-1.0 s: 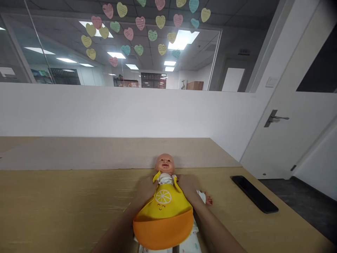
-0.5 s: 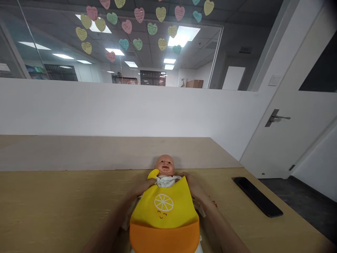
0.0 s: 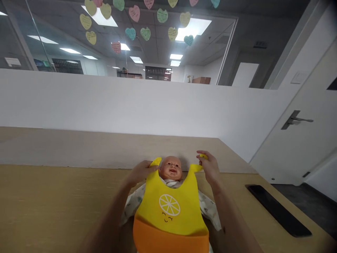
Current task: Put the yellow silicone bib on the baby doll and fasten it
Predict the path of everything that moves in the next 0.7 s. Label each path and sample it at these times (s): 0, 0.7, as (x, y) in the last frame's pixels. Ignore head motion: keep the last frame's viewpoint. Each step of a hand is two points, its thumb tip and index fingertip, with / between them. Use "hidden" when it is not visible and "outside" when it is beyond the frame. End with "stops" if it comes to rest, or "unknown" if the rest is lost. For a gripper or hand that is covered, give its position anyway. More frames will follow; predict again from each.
left hand: (158, 168)/(156, 174) (154, 179)/(153, 176)
right hand: (198, 157)/(196, 152) (183, 181)/(190, 186)

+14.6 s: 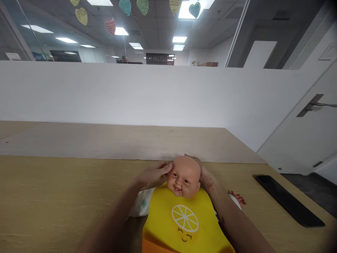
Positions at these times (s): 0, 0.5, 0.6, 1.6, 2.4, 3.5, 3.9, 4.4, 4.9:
yellow silicone bib with orange pocket: (184, 228) (185, 228) (184, 227) (184, 227) (184, 227) (181, 219) outside hidden hidden
baby doll in white pajamas: (184, 214) (182, 213) (182, 213) (182, 213) (182, 212) (181, 228) outside hidden hidden
left hand: (176, 165)/(176, 171) (173, 164)/(172, 167) (173, 163)/(172, 167) (171, 161)/(169, 173) unknown
right hand: (185, 154)/(183, 160) (184, 152)/(181, 156) (183, 152)/(180, 156) (182, 156)/(176, 160) (189, 158)/(188, 171) (189, 167)/(184, 174) (196, 173)/(186, 176) unknown

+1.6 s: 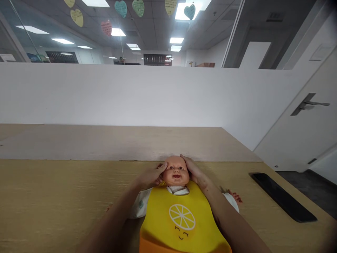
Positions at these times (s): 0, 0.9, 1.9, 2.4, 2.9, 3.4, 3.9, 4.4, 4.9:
yellow silicone bib with orange pocket: (182, 226) (182, 226) (179, 218) outside hidden hidden hidden hidden hidden
baby doll in white pajamas: (180, 212) (180, 212) (179, 227) outside hidden hidden hidden hidden hidden
right hand: (179, 155)/(174, 160) (186, 157)/(186, 171) (186, 166)/(181, 174) (192, 172)/(183, 175) unknown

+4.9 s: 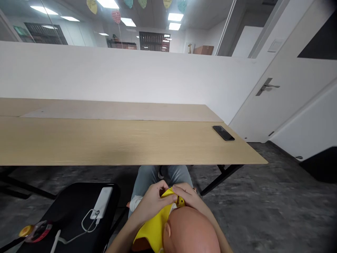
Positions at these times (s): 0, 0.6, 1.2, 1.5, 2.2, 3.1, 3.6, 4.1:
yellow silicone bib with orange pocket: (153, 231) (149, 231) (148, 231) (147, 231) (146, 241) (141, 224) (161, 201) (165, 167)
baby doll in white pajamas: (178, 227) (177, 225) (177, 224) (176, 223) (175, 221) (168, 209) (169, 187) (169, 148)
left hand: (176, 197)/(169, 196) (172, 198)/(174, 199) (168, 198)/(174, 187) (164, 196)/(170, 182) (158, 218)/(167, 202) (158, 201)/(165, 186) (157, 168)/(168, 159) (165, 134)/(168, 129)
right hand: (172, 187)/(177, 199) (173, 184)/(179, 194) (177, 178)/(178, 189) (178, 176)/(179, 189) (197, 194)/(193, 192) (183, 206)/(176, 188) (189, 170)/(180, 165) (180, 132)/(176, 133)

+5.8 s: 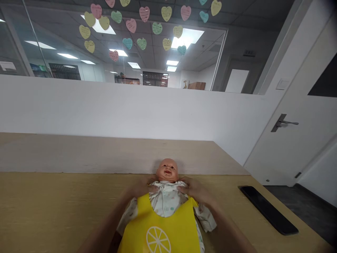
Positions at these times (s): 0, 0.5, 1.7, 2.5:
yellow silicone bib with orange pocket: (160, 238) (160, 242) (161, 241) (165, 211)
right hand: (179, 187)/(177, 182) (182, 172)/(180, 167) (189, 207)/(188, 198) (189, 172)/(183, 165)

